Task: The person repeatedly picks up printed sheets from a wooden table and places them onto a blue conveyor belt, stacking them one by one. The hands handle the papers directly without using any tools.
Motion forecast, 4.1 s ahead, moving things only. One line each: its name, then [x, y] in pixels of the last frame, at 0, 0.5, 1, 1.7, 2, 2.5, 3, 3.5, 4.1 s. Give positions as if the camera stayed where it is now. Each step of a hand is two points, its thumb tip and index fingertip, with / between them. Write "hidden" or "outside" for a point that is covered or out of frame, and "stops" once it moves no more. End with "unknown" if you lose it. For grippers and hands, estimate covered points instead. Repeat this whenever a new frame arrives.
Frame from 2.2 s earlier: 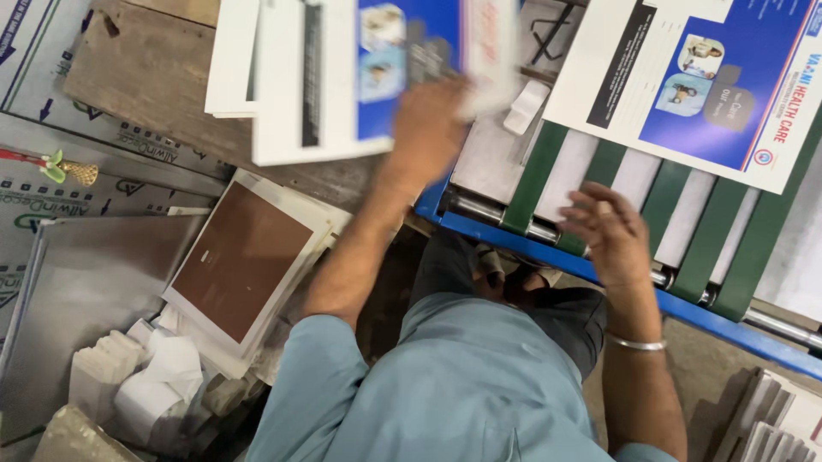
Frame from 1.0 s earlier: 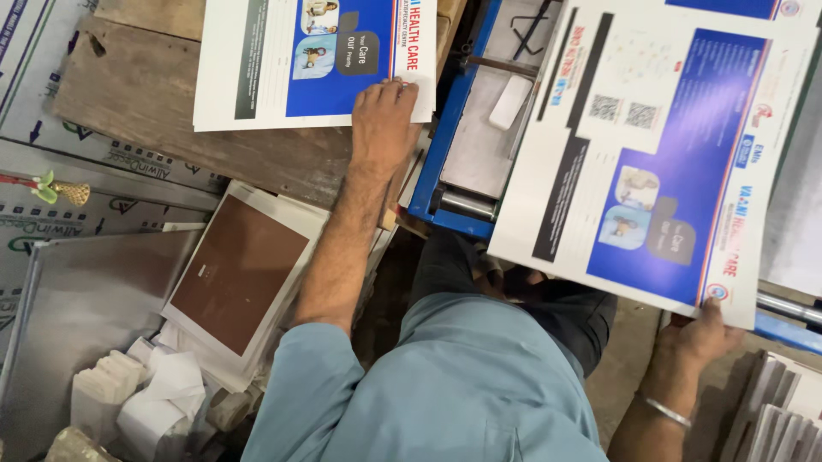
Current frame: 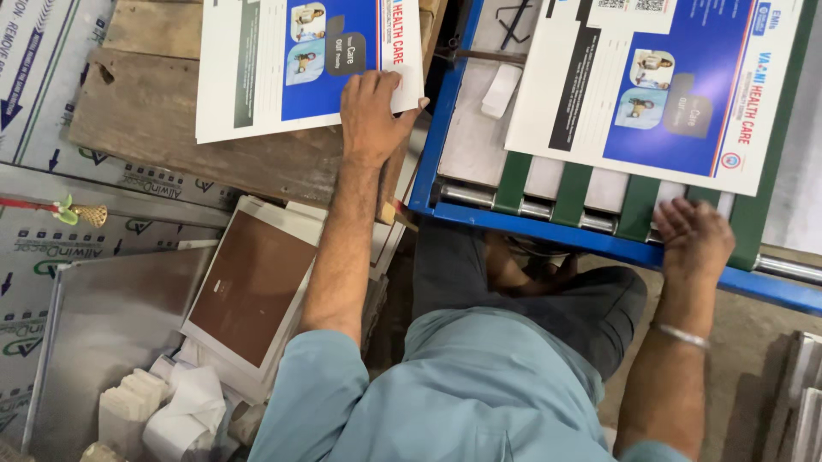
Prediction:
printed health care sheet: [311, 62] [314, 46] [304, 39] [684, 84] [680, 105] [678, 76] [674, 45] [674, 45] hidden
printed health care sheet: hidden hidden [314, 59] [314, 59] [314, 59] [314, 59] [314, 59] [404, 80] [667, 87]
left hand: [423, 103]/[398, 80] [402, 103]/[386, 71] [367, 87]/[365, 64] [424, 126]/[407, 85] [414, 123]/[408, 99] [408, 125]/[403, 89] [408, 134]/[401, 92] [508, 171]/[512, 127] [426, 114]/[413, 76]
right hand: [703, 206]/[693, 199] [675, 272]/[668, 263] [625, 223]/[614, 209] [761, 196]/[778, 182] [745, 244]/[769, 228] [755, 183]/[773, 164] [720, 199]/[711, 194] [559, 185]/[543, 169] [764, 199]/[813, 195]

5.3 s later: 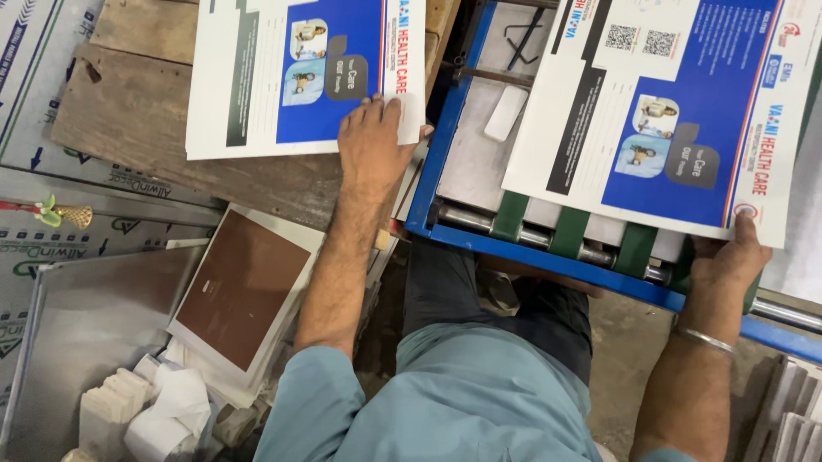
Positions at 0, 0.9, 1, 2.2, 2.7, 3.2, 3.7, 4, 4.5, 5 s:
printed health care sheet: [668, 103] [704, 50] [704, 50] hidden hidden hidden hidden hidden hidden hidden
printed health care sheet: [308, 71] [441, 87] [459, 89] [648, 138] [678, 95] [725, 59] [725, 59] [725, 59] hidden hidden
printed health care sheet: hidden [245, 71] [245, 71] [245, 71] [245, 71] [315, 55] [428, 96] [557, 112] [673, 115] [654, 129]
left hand: [429, 130]/[394, 98] [514, 222]/[522, 168] [507, 210]/[507, 154] [407, 138]/[404, 102] [410, 135]/[406, 100] [401, 141]/[393, 97] [522, 237]/[521, 180] [462, 165]/[444, 109] [406, 130]/[407, 104] [409, 132]/[407, 100]
right hand: [743, 211]/[749, 197] [553, 182]/[550, 163] [575, 182]/[579, 161] [721, 269]/[740, 249] [738, 211]/[733, 198] [693, 225]/[682, 219] [544, 192]/[530, 179] [685, 201]/[695, 182] [777, 237]/[796, 219] [739, 261]/[754, 252]

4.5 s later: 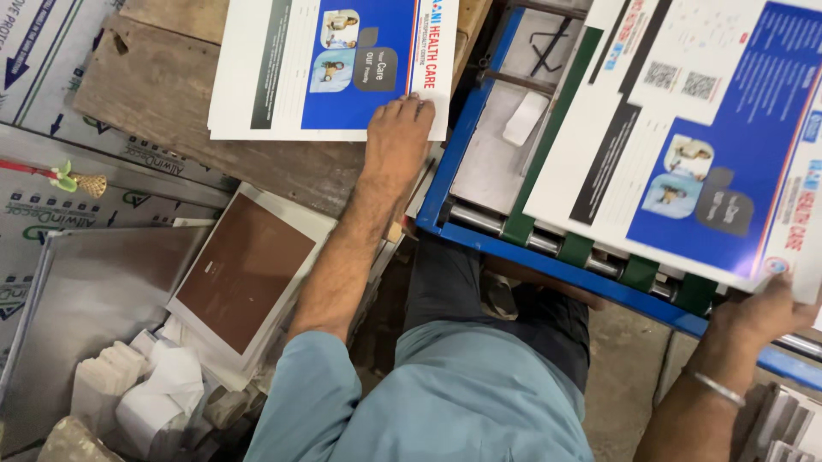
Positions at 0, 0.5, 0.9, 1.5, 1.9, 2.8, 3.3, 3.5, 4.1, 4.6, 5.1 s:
printed health care sheet: [694, 135] [673, 147] [689, 112] [699, 72] [699, 72] [699, 72] hidden hidden hidden hidden hidden
printed health care sheet: [334, 64] [334, 64] [334, 64] [367, 70] [475, 105] [677, 149] [683, 140] [692, 123] [796, 83] stops
printed health care sheet: hidden hidden hidden [334, 55] [334, 55] [334, 55] [334, 55] [334, 55] [369, 60] [623, 86] [688, 137]
left hand: [423, 131]/[427, 105] [426, 132]/[428, 101] [428, 129]/[421, 101] [454, 117]/[458, 85] [531, 207]/[534, 143] [444, 135]/[434, 96] [449, 123]/[433, 96] [450, 124]/[432, 95] [436, 126]/[436, 80] [489, 165]/[477, 105] [428, 121]/[422, 100]
right hand: [786, 263]/[807, 247] [746, 285]/[762, 277] [748, 240]/[753, 228] [633, 229]/[623, 212] [613, 193]/[614, 171] [752, 301]/[767, 292] [747, 278]/[759, 270] [750, 249]/[758, 238] [637, 212]/[630, 201] [689, 193]/[728, 167] [729, 268]/[758, 268]

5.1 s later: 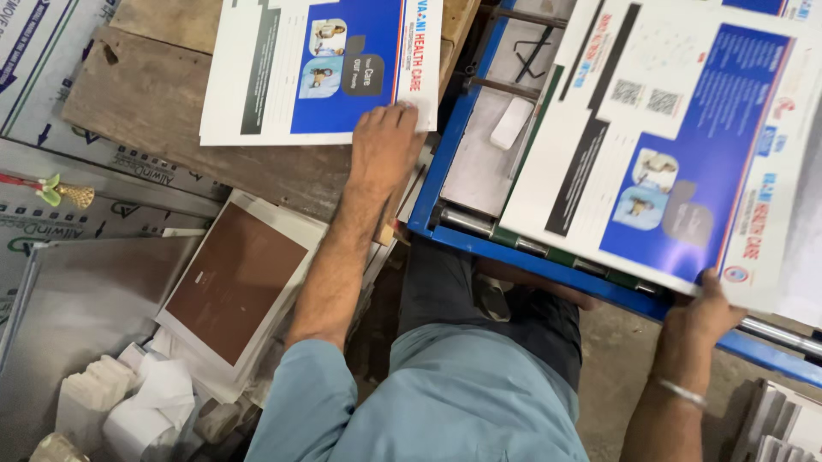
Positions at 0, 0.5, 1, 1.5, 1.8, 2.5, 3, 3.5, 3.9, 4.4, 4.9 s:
printed health care sheet: [668, 148] [651, 182] [661, 136] [671, 108] [673, 86] [639, 88] [639, 88] hidden hidden hidden hidden
printed health care sheet: [321, 67] [321, 67] [321, 67] [321, 67] [321, 67] [374, 88] [587, 98] [657, 143] [659, 124] [671, 88] [671, 88]
printed health care sheet: hidden hidden hidden hidden hidden [322, 75] [322, 75] [322, 75] [322, 75] [323, 75] [479, 76]
left hand: [419, 132]/[412, 112] [418, 143]/[412, 106] [421, 141]/[413, 114] [418, 141]/[412, 113] [419, 139]/[413, 111] [462, 138]/[465, 105] [445, 157]/[426, 104] [418, 128]/[408, 106] [415, 141]/[407, 104] [398, 129]/[399, 101] [553, 204]/[557, 147]
right hand: [712, 274]/[739, 273] [690, 313]/[717, 299] [706, 259]/[730, 250] [717, 200]/[725, 190] [722, 176]/[711, 175] [540, 176]/[522, 158] [693, 188]/[708, 168] [731, 275]/[756, 273] [737, 240]/[758, 241] [718, 222]/[707, 217] [579, 148]/[578, 126]

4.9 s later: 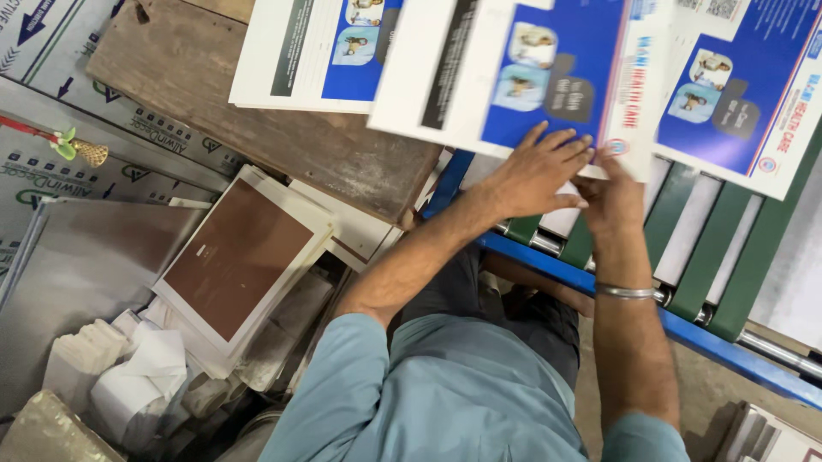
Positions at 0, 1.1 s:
printed health care sheet: [520, 71] [683, 140]
left hand: [581, 205]/[590, 149] [454, 122]/[459, 96]
right hand: [609, 153]/[609, 131] [730, 262]/[749, 263]

